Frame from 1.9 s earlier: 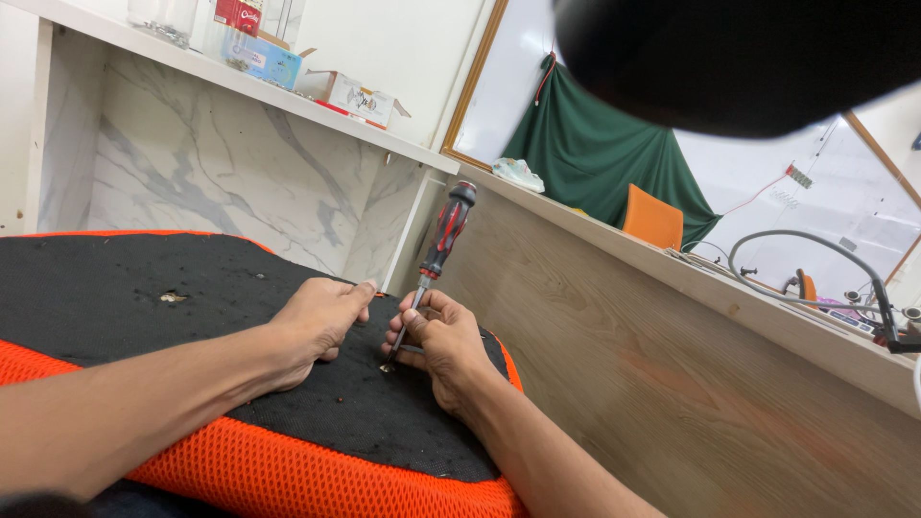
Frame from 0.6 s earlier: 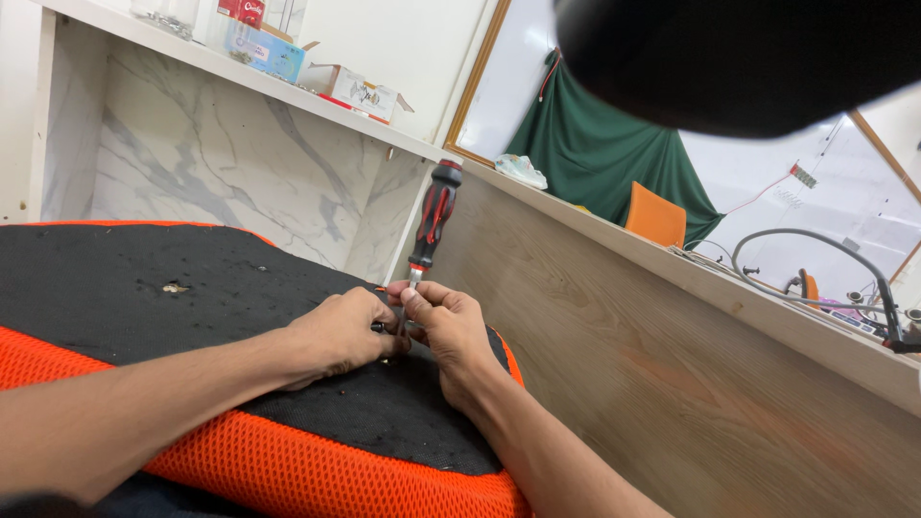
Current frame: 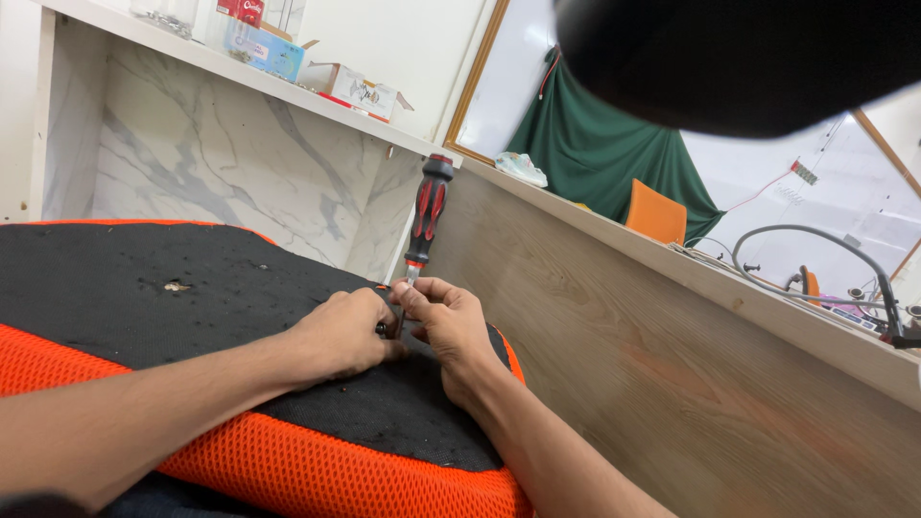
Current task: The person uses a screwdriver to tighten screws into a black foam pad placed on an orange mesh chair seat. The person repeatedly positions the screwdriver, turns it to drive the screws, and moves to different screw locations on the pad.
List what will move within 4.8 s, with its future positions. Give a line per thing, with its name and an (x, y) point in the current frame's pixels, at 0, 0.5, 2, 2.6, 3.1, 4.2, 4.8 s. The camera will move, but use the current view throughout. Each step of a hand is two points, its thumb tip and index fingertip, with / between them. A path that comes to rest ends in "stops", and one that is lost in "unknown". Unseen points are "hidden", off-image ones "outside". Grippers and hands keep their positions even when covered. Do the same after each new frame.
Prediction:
left hand: (404, 355)/(390, 347) (408, 349)/(389, 348) (405, 306)/(414, 321) (381, 291)/(387, 309) (402, 346)/(391, 347) (402, 361)/(397, 353) (401, 358)/(403, 345)

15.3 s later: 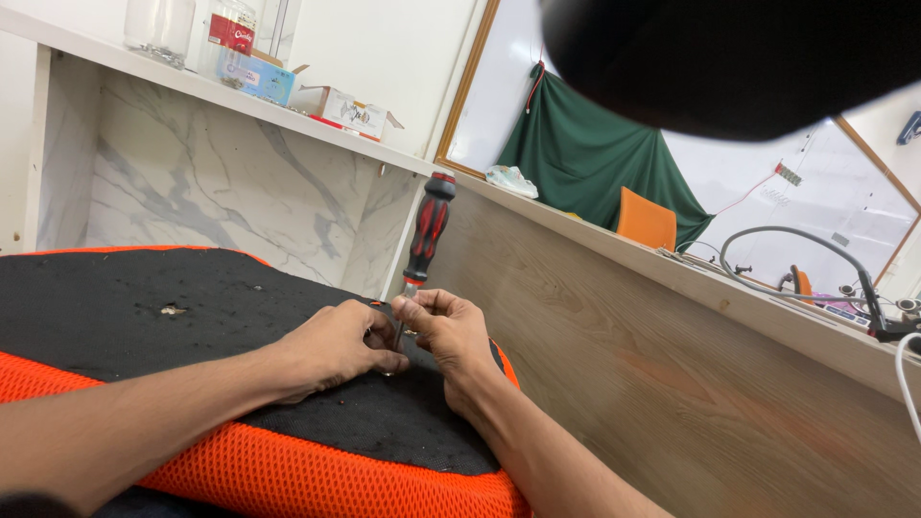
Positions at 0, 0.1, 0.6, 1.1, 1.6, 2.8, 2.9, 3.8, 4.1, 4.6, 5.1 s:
red and black screwdriver: (417, 269) (420, 269) (417, 264) (420, 267) (417, 268) (442, 270) (446, 270) (372, 283) (284, 360) (387, 326) (544, 295)
orange mesh chair seat with black underside: (233, 366) (233, 366) (233, 366) (233, 366) (233, 366) (233, 366) (233, 366) (233, 366) (228, 360) (253, 360) (262, 359)
left hand: (401, 367)/(390, 362) (396, 365)/(391, 360) (397, 363)/(396, 360) (397, 363)/(390, 360) (396, 356)/(396, 355) (374, 306)/(382, 325) (371, 303)/(380, 324) (210, 258)/(219, 272) (103, 233)/(99, 249) (103, 236)/(95, 247) (140, 245)/(127, 251)
right hand: (397, 299)/(403, 306) (399, 295)/(396, 302) (396, 303)/(392, 304) (392, 306)/(398, 311) (398, 299)/(392, 306) (419, 293)/(415, 304) (422, 293)/(417, 302) (358, 312)/(377, 337) (291, 384)/(338, 387) (397, 338)/(413, 355) (548, 299)/(523, 322)

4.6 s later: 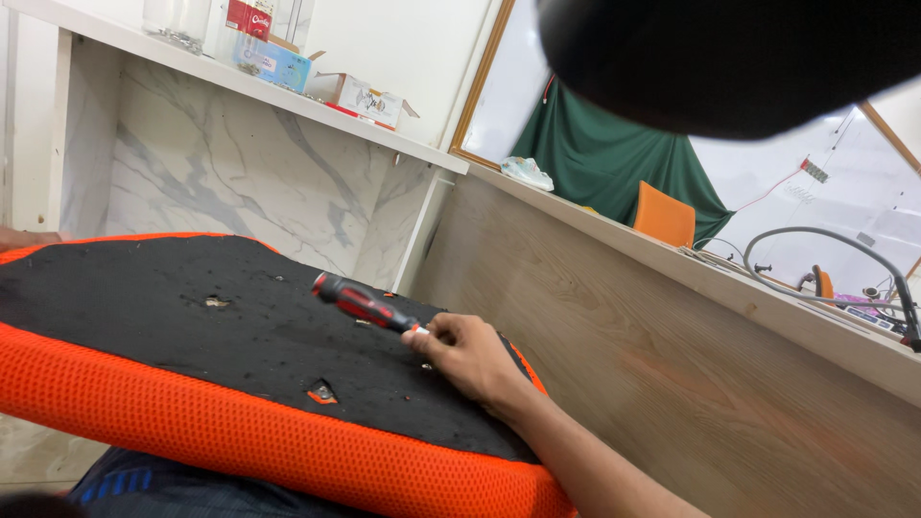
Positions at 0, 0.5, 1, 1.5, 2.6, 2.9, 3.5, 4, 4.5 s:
red and black screwdriver: (401, 322) (561, 293) (444, 279) (404, 269) (380, 261) (381, 259) (374, 256) stops
orange mesh chair seat with black underside: (266, 353) (276, 353) (288, 358) stops
left hand: (119, 225)/(112, 236) (155, 235)/(143, 240) (329, 310)/(328, 326) (347, 334)/(340, 357) (367, 389)/(354, 395) (360, 384)/(341, 392) (348, 393)/(339, 379) stops
right hand: (411, 334)/(427, 352) (565, 298)/(539, 320) (416, 293)/(411, 300) (375, 294)/(369, 303) (361, 301)/(353, 302) (359, 294)/(338, 302) (353, 313)/(354, 298) stops

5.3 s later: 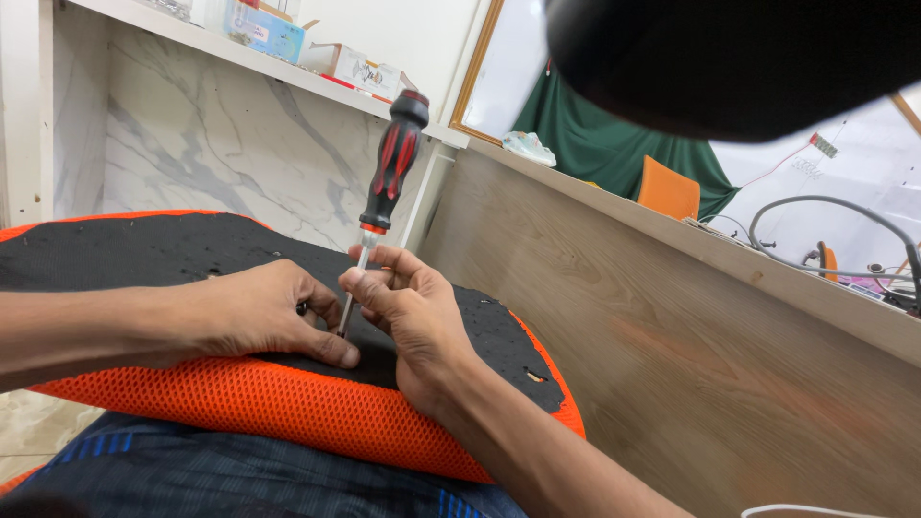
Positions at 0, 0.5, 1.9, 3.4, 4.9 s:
red and black screwdriver: (377, 214) (374, 215) (391, 216) (383, 212) (396, 209)
left hand: (345, 368)/(321, 352) (343, 365)/(338, 349) (348, 369)/(342, 360) (349, 346)/(341, 358) (351, 271)/(343, 305)
right hand: (352, 275)/(354, 257) (353, 272)/(348, 266) (360, 277)/(360, 264) (361, 268)/(344, 268) (374, 270)/(353, 265)

